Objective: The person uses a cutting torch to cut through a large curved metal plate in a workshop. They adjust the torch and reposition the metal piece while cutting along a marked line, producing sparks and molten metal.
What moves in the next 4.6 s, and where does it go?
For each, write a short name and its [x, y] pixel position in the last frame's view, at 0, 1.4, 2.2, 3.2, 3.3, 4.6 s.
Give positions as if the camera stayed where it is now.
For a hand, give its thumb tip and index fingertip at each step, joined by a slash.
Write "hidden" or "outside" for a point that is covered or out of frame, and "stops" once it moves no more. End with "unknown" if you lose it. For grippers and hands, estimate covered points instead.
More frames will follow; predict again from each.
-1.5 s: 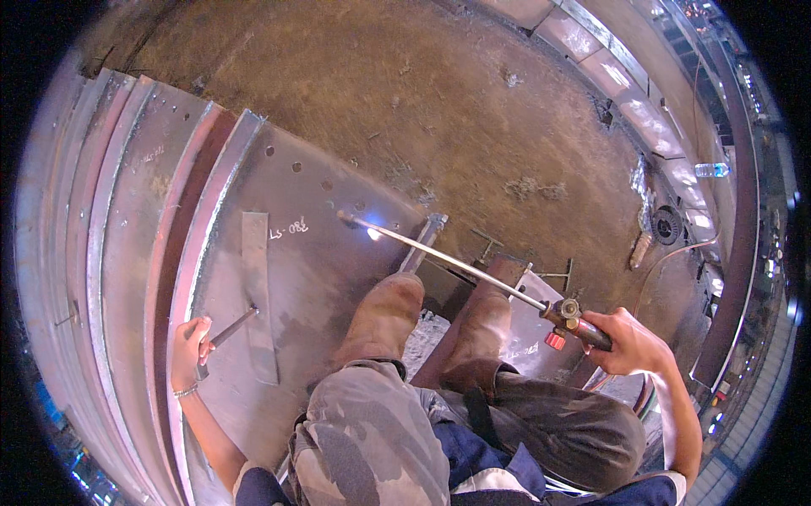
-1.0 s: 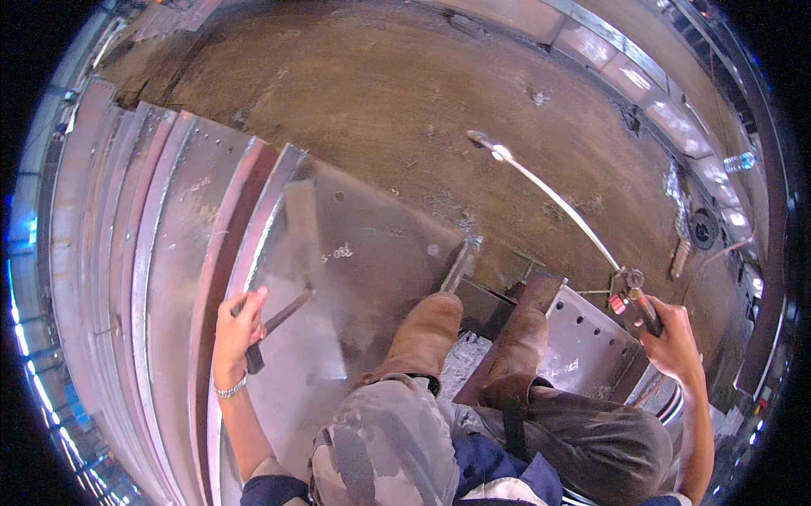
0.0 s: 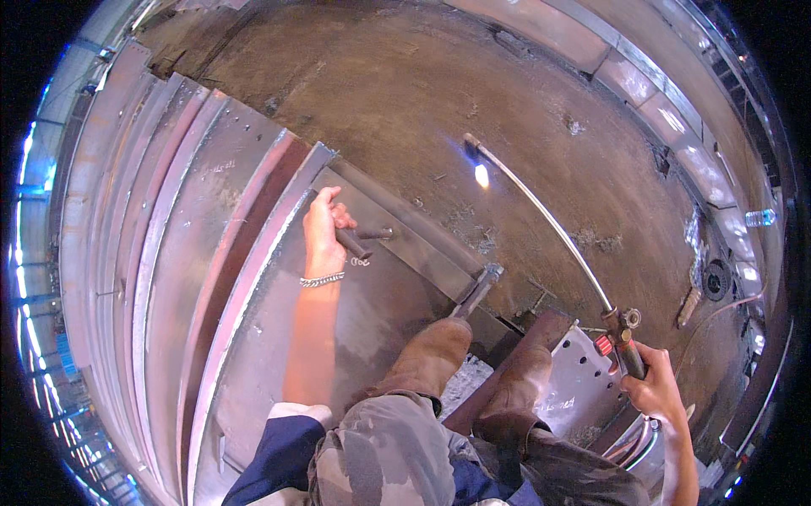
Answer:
long gas cutting torch with hoses: [587, 269] [577, 272] [585, 272] [578, 289] stops
left hand: [331, 185]/[321, 208] [316, 176]/[332, 190] [318, 169]/[343, 188] [336, 178]/[335, 199] [336, 180]/[335, 199] [340, 164]/[340, 183]

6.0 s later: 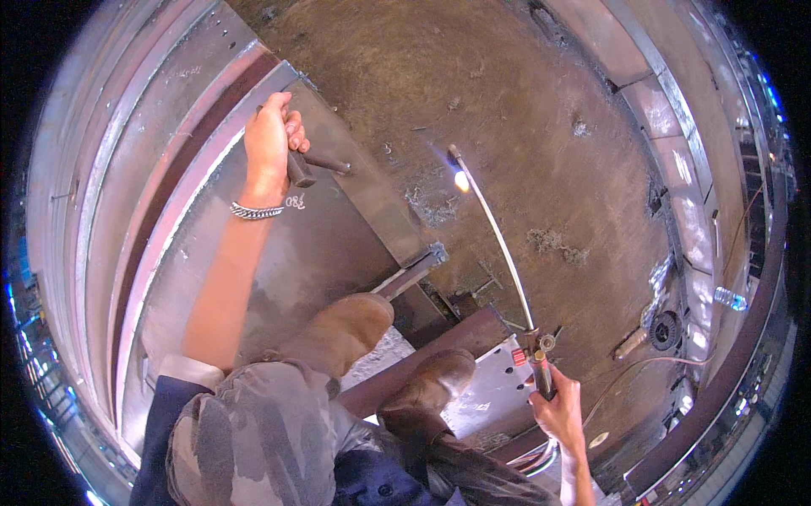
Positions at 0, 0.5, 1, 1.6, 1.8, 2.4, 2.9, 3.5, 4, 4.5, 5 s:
long gas cutting torch with hoses: [518, 287] [513, 281] [509, 271] [505, 268] [534, 245] [366, 208] [308, 231] [324, 213] [326, 200] [320, 202] [315, 203]
left hand: [287, 91]/[281, 114] [285, 94]/[279, 120] [287, 93]/[280, 121] [288, 93]/[281, 120] [282, 92]/[292, 116] [245, 251]/[264, 255] [295, 198]/[321, 221] [320, 186]/[335, 205] [324, 175]/[340, 190] [323, 180]/[333, 191] [314, 179]/[329, 196]
right hand: [536, 397]/[535, 365] [535, 383]/[532, 355] [533, 377]/[529, 355] [533, 373]/[529, 352] [548, 372]/[542, 352] [470, 387]/[452, 360] [351, 312]/[342, 313] [355, 268]/[342, 278] [355, 258]/[346, 266] [352, 256]/[342, 264] [346, 259]/[334, 262]

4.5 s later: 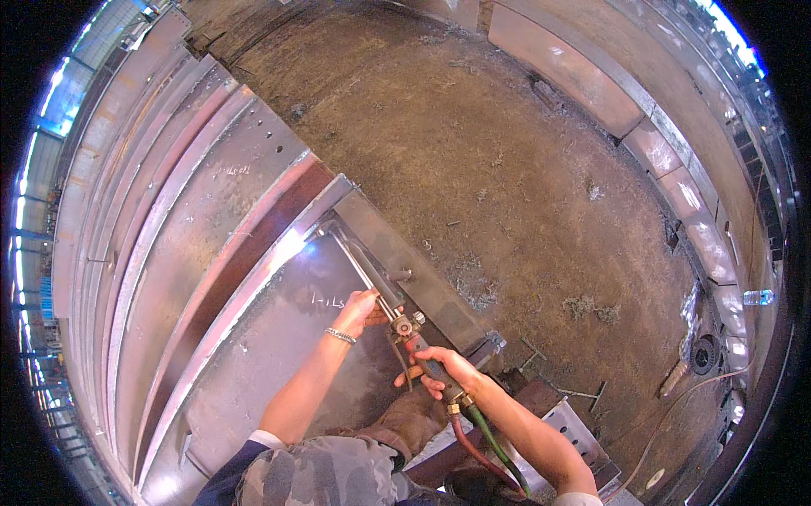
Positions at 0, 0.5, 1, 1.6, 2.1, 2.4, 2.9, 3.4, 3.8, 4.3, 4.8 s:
long gas cutting torch with hoses: [385, 305] [381, 306] [348, 320] [441, 306] [651, 317] [613, 323] [579, 349] [588, 345] [583, 345] [573, 344] [542, 229]
left hand: [383, 284]/[393, 293] [376, 283]/[389, 297] [324, 290]/[347, 311] [389, 238]/[446, 286] [341, 209]/[334, 211] [362, 213]/[360, 236] [357, 215]/[356, 236] [360, 214]/[361, 235] [361, 214]/[360, 236] [355, 211]/[361, 232] [346, 208]/[367, 229]
right hand: [420, 351]/[411, 358] [416, 354]/[404, 356] [395, 395]/[383, 392] [488, 432]/[477, 398] [621, 411]/[624, 391] [609, 414]/[609, 402] [604, 430]/[606, 405] [610, 425]/[611, 410] [607, 422]/[606, 408] [599, 421]/[600, 405] [575, 316]/[575, 301]

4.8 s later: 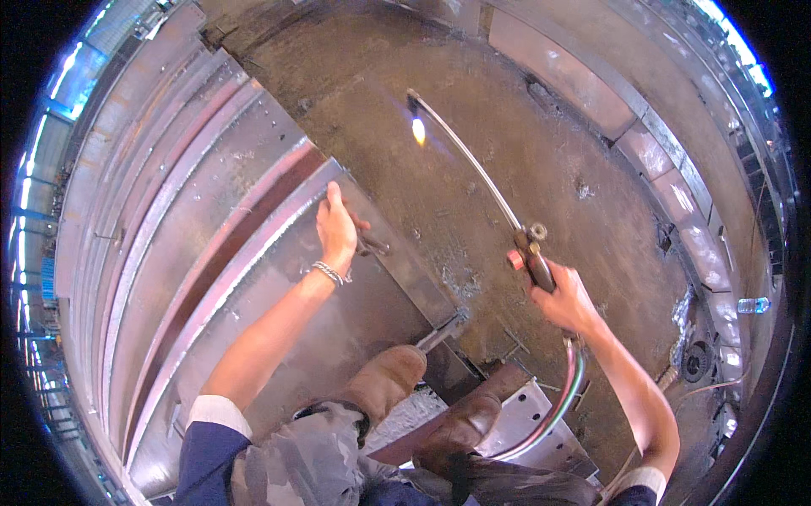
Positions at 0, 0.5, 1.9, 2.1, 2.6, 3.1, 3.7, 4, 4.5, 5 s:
long gas cutting torch with hoses: [504, 206] [427, 198] [402, 224] stops
right hand: [536, 289]/[537, 275] [454, 262]/[456, 260] [424, 279]/[430, 278] [425, 278]/[431, 277] [423, 276]/[429, 276] [419, 273]/[430, 277] [415, 272]/[429, 279] [417, 274]/[430, 279] stops

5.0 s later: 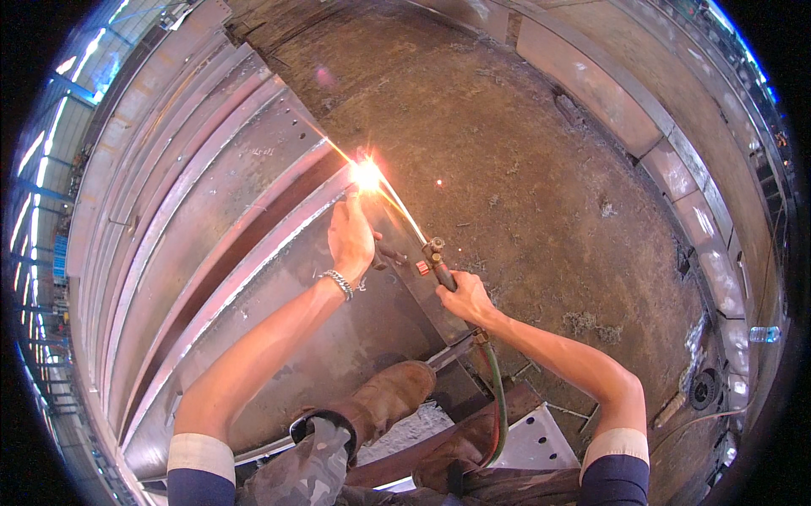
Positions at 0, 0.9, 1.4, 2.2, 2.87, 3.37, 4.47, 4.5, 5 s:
long gas cutting torch with hoses: [422, 237] [421, 239] [438, 231] [423, 239] [418, 245] stops

